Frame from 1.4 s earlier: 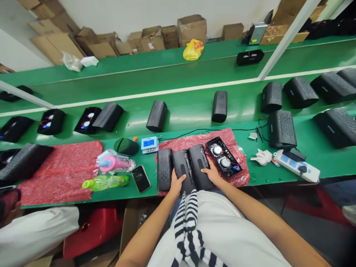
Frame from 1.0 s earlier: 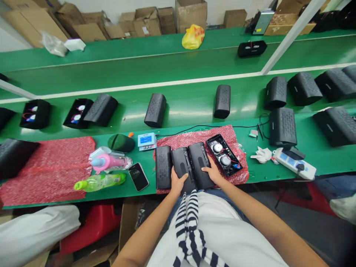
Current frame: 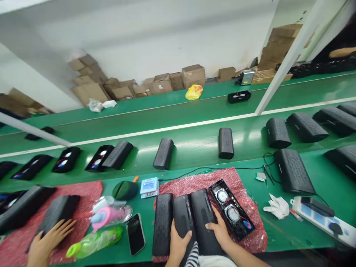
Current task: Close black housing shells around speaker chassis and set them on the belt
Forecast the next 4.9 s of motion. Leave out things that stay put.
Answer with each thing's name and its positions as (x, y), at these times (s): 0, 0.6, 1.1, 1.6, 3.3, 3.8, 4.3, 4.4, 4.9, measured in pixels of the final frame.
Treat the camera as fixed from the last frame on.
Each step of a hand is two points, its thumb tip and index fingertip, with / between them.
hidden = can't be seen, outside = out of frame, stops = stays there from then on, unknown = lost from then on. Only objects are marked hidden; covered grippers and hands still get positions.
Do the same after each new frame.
black speaker with closed housing: (185, 222) (185, 221) (186, 220) (185, 216) hidden hidden (164, 235) (165, 234) (182, 217)
black speaker with closed housing: (205, 220) (206, 220) (206, 217) (204, 212) hidden hidden (210, 218) (208, 221) (212, 212)
right hand: (210, 225)/(209, 204) (211, 221)/(213, 204) (204, 232)/(215, 206) (202, 237)/(214, 208) unknown

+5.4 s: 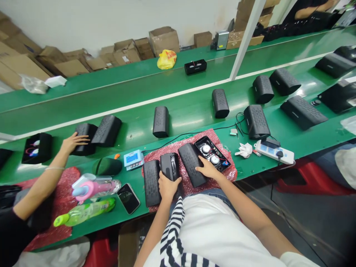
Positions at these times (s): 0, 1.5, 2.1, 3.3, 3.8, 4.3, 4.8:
black speaker with closed housing: (170, 172) (172, 173) (172, 173) (173, 175) (174, 178) stops
open speaker chassis with two silver drivers: (212, 154) (224, 149) stops
left hand: (180, 177)/(160, 172) (165, 183)/(167, 178) (168, 189)/(170, 187) (172, 170)/(165, 166) (171, 171)/(165, 169) stops
right hand: (197, 168)/(197, 156) (213, 160)/(209, 163) (209, 169)/(209, 171) (199, 167)/(201, 159) (200, 167)/(200, 160) (175, 181)/(176, 165) (176, 178)/(175, 167)

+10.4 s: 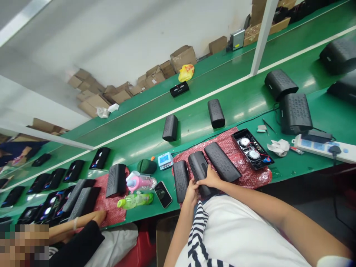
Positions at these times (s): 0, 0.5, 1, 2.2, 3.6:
black speaker with closed housing: (201, 173) hidden hidden (200, 114) (200, 114)
black speaker with closed housing: (222, 162) (222, 162) hidden (223, 164) (208, 169)
left hand: (198, 184)/(196, 176) (204, 200)/(208, 187) (191, 178)/(191, 170) (186, 174)/(171, 167) (214, 174)/(198, 164)

